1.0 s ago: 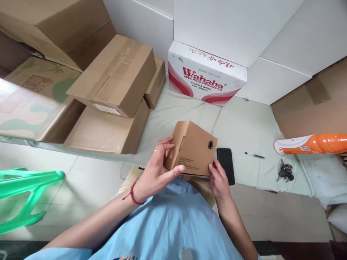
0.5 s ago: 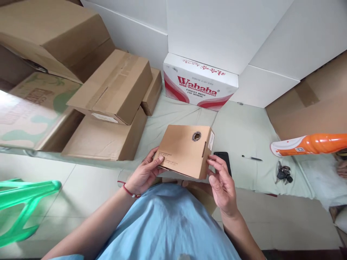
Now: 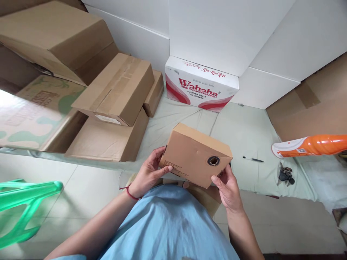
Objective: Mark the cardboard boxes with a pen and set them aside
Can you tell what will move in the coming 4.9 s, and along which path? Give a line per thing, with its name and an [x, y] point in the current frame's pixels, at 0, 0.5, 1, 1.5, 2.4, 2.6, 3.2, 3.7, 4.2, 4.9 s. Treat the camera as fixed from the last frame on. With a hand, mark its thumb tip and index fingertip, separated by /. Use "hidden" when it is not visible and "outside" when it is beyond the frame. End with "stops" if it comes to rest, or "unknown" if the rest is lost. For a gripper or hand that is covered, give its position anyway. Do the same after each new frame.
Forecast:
small flat printed cardboard box: [196, 155] [185, 167] [192, 163] [188, 160] [191, 155] [194, 156] [179, 156] stops
pen: [253, 159] [253, 159] [253, 159] [253, 159] [253, 159] [253, 159] [253, 159] [253, 161] [220, 153] [215, 151]
left hand: [172, 165]/[169, 148] [147, 150]/[159, 154] [161, 162]/[168, 154] [166, 170]/[166, 159] [160, 166]/[159, 153] [144, 158]/[156, 154] [152, 158]/[152, 153] [187, 149]/[190, 138] [187, 149]/[189, 137] [186, 153]/[186, 138]
right hand: [213, 175]/[216, 159] [208, 179]/[215, 158] [225, 167]/[219, 155] [215, 169]/[220, 157] [217, 168]/[209, 164] [226, 168]/[214, 158] [229, 170]/[225, 166] [248, 162]/[246, 159] [235, 150]/[238, 154] [224, 157]/[223, 155]

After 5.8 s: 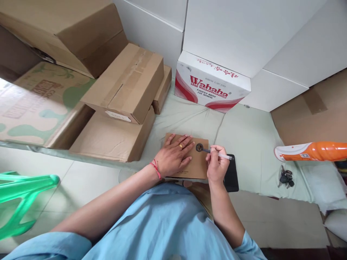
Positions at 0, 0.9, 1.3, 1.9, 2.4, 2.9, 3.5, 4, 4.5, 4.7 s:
pen: [217, 154] [211, 153] [209, 154] [211, 154] [212, 153] [214, 156] [210, 158] [210, 157] [217, 162] [240, 171]
right hand: [213, 147]/[211, 149] [206, 148]/[203, 149] [204, 149]/[201, 150] [205, 149]/[202, 149] [208, 149]/[205, 150] [210, 151]/[207, 152] [204, 153]/[201, 154] [203, 151]/[201, 153] [213, 156]/[209, 155] [234, 164]/[234, 159]

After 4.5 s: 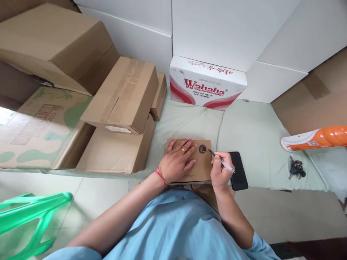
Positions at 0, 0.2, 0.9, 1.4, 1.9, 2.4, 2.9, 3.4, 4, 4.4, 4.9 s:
small flat printed cardboard box: [190, 160] [190, 160] [190, 160] [190, 160] [190, 160] [190, 160] [190, 160] [190, 160] [192, 158] [184, 158] [244, 138]
pen: [222, 162] [247, 168] [263, 161] stops
black smartphone: [239, 170] [239, 170] [239, 170] [235, 169] [234, 169] [214, 161] [211, 163] [236, 166] [234, 176] stops
left hand: [194, 159]/[197, 147] [190, 157]/[193, 148] [191, 178]/[195, 166] [196, 177]/[200, 164] [196, 177]/[201, 164] [197, 177]/[200, 166] [196, 176]/[199, 169] [190, 175]/[195, 164] [173, 161]/[170, 155] [168, 165]/[164, 152] [173, 173]/[176, 171]
right hand: [217, 156]/[214, 155] [240, 162]/[240, 156] [242, 173]/[251, 167] [227, 175]/[241, 170] [223, 175]/[237, 166] [199, 169]/[217, 156] [196, 170]/[214, 157] [226, 171]/[241, 165] [221, 170]/[220, 163] [203, 165]/[203, 156] [258, 148]/[255, 150]

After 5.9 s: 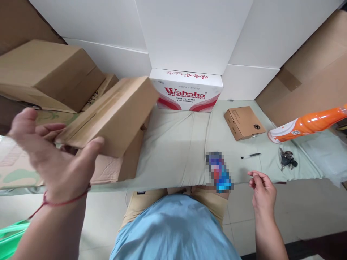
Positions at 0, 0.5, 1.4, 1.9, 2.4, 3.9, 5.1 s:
long taped cardboard box: [111, 117] [136, 133] [170, 154] [182, 163] [201, 166] [194, 163] [182, 161]
right hand: [253, 171]/[252, 173] [249, 167]/[249, 167] [263, 170]/[264, 167] [235, 162]/[236, 157] [225, 167]/[228, 161] [229, 162]/[232, 155] [224, 180]/[219, 160]

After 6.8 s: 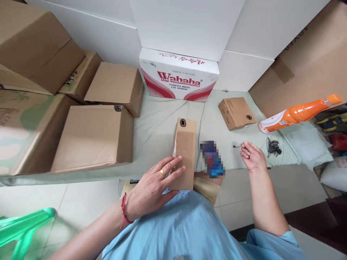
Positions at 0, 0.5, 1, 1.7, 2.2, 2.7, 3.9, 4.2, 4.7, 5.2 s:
pen: [240, 146] [242, 145] [249, 144] [194, 121] [191, 123] [194, 125] [192, 123] [193, 124] [192, 127] [218, 140]
left hand: [176, 188]/[187, 168] [177, 168]/[185, 155] [189, 160]/[195, 149] [191, 159]/[198, 147] [191, 159]/[198, 149] [191, 158]/[198, 149] stops
right hand: [243, 141]/[245, 145] [245, 142]/[244, 147] [244, 145]/[246, 144] [186, 120]/[187, 120] [184, 121]/[184, 122] [189, 124]/[188, 127] [190, 122]/[189, 124] [190, 123]/[190, 126] [189, 125]/[189, 129] [215, 138]/[214, 135]

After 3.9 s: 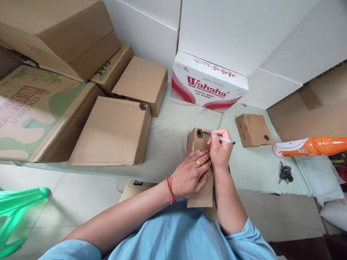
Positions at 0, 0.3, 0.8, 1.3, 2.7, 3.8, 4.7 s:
long taped cardboard box: [200, 168] [200, 168] [200, 168] [200, 168] [200, 168] [200, 168] [177, 162]
pen: [219, 137] [220, 140] [219, 142] [238, 158] [259, 172] stops
black smartphone: [224, 175] [224, 175] [224, 175] [224, 175] [227, 171] [231, 158] [218, 165]
left hand: [207, 173]/[217, 161] [207, 172]/[216, 161] [207, 172]/[216, 163] [206, 172]/[215, 162] [198, 209]/[207, 190] [189, 206]/[192, 192] [174, 179]/[164, 162]
right hand: [213, 134]/[212, 136] [213, 136]/[213, 138] [211, 138]/[211, 141] [233, 155]/[232, 151] [220, 175]/[232, 170] [219, 162]/[236, 157] [244, 146]/[257, 137]

